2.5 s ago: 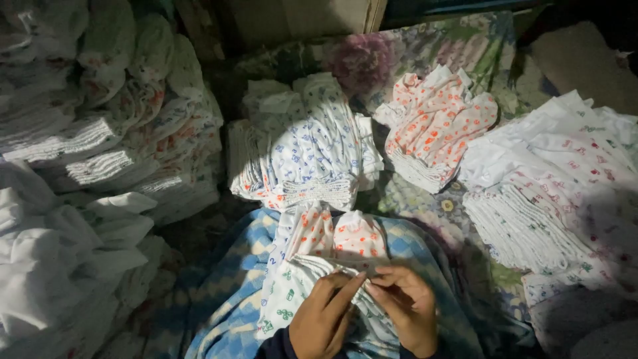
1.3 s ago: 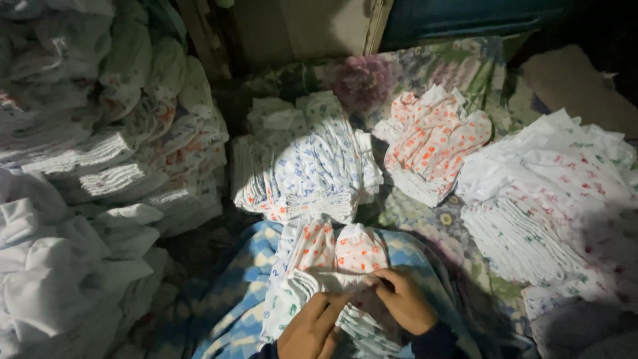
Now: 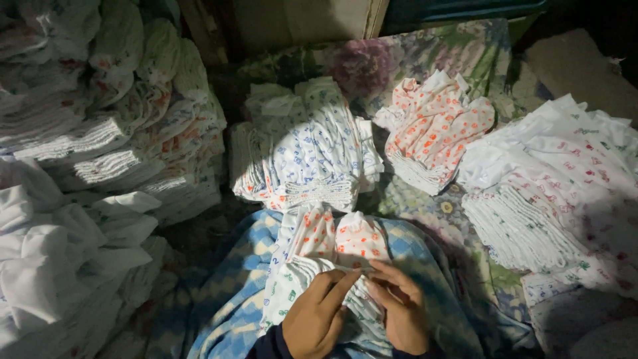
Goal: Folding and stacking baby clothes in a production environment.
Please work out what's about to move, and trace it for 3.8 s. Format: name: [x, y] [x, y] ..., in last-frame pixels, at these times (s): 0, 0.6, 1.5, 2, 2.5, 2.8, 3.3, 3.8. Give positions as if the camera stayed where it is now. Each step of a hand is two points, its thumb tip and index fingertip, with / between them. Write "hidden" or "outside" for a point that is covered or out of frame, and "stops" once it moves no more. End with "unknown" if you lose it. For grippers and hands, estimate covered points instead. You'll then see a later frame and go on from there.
left hand: [341, 312]/[359, 272] [344, 309]/[362, 266] [329, 330]/[353, 284] [330, 327]/[353, 283] [335, 324]/[357, 279] [336, 326]/[357, 277] [331, 328]/[354, 281] [328, 328]/[352, 282]
right hand: [375, 289]/[372, 265] [368, 296]/[370, 273] [379, 288]/[372, 274] [371, 288]/[366, 272] [364, 303]/[364, 270] [359, 308]/[362, 280] [356, 321]/[361, 287] [368, 289]/[363, 279]

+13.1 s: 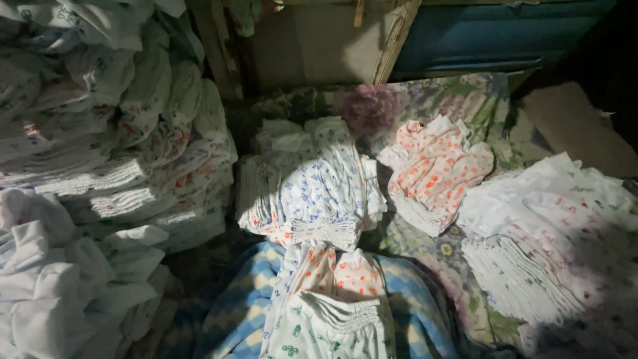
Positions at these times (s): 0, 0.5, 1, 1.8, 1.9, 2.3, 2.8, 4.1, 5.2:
stack of white printed baby pants, green print on top: [331, 329] [331, 329] [331, 329] [344, 343] [346, 345] [342, 350] outside [345, 356] [349, 356]

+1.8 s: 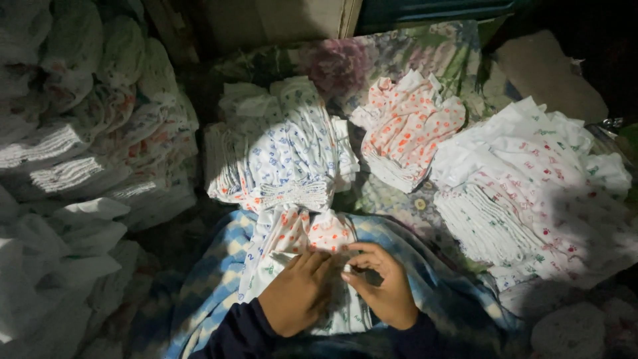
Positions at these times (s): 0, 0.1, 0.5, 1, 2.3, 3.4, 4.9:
stack of white printed baby pants, green print on top: [311, 293] [312, 295] [308, 300] [309, 309] [312, 305] [313, 303] [306, 311]
left hand: [326, 297]/[337, 258] [328, 300]/[343, 261] [325, 317]/[348, 275] [316, 338]/[337, 293] [318, 330]/[339, 293] [316, 327]/[337, 289] [323, 326]/[340, 287]
right hand: [344, 280]/[349, 249] [342, 285]/[351, 251] [341, 303]/[351, 272] [354, 270]/[359, 254] [433, 286]/[438, 276] [411, 343]/[410, 341] [346, 309]/[351, 280]

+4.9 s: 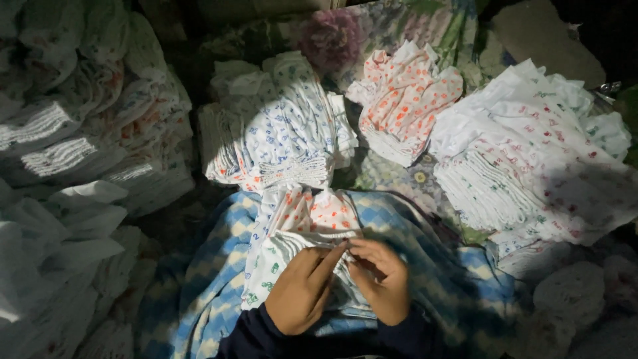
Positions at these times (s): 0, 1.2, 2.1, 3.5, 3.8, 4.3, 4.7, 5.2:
left hand: [329, 284]/[345, 245] [313, 291]/[335, 251] [312, 282]/[332, 242] [298, 299]/[319, 253] [299, 297]/[322, 252] [308, 295]/[329, 246] [314, 295]/[331, 246] [309, 303]/[327, 253]
right hand: [350, 270]/[354, 243] [345, 238]/[347, 211] [345, 260]/[345, 230] [350, 252]/[342, 245] [349, 261]/[344, 247] [342, 268]/[343, 235] [345, 262]/[341, 234] [358, 255]/[337, 244]

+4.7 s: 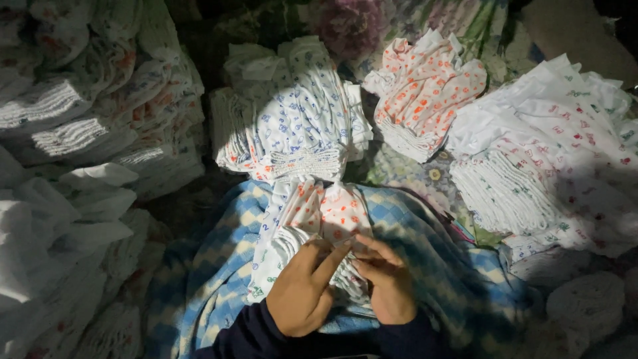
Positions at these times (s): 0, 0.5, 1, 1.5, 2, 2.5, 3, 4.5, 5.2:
left hand: [332, 293]/[350, 243] [325, 300]/[345, 250] [309, 318]/[331, 268] [311, 315]/[329, 267] [318, 306]/[338, 256] [314, 298]/[336, 252] [313, 296]/[334, 246] [304, 302]/[326, 252] [298, 310]/[330, 259]
right hand: [362, 259]/[357, 230] [375, 252]/[352, 240] [362, 258]/[350, 247] [370, 263]/[361, 254] [353, 262]/[354, 240] [345, 269]/[344, 236] [367, 252]/[341, 249] [339, 268]/[332, 265] [356, 241]/[337, 255]

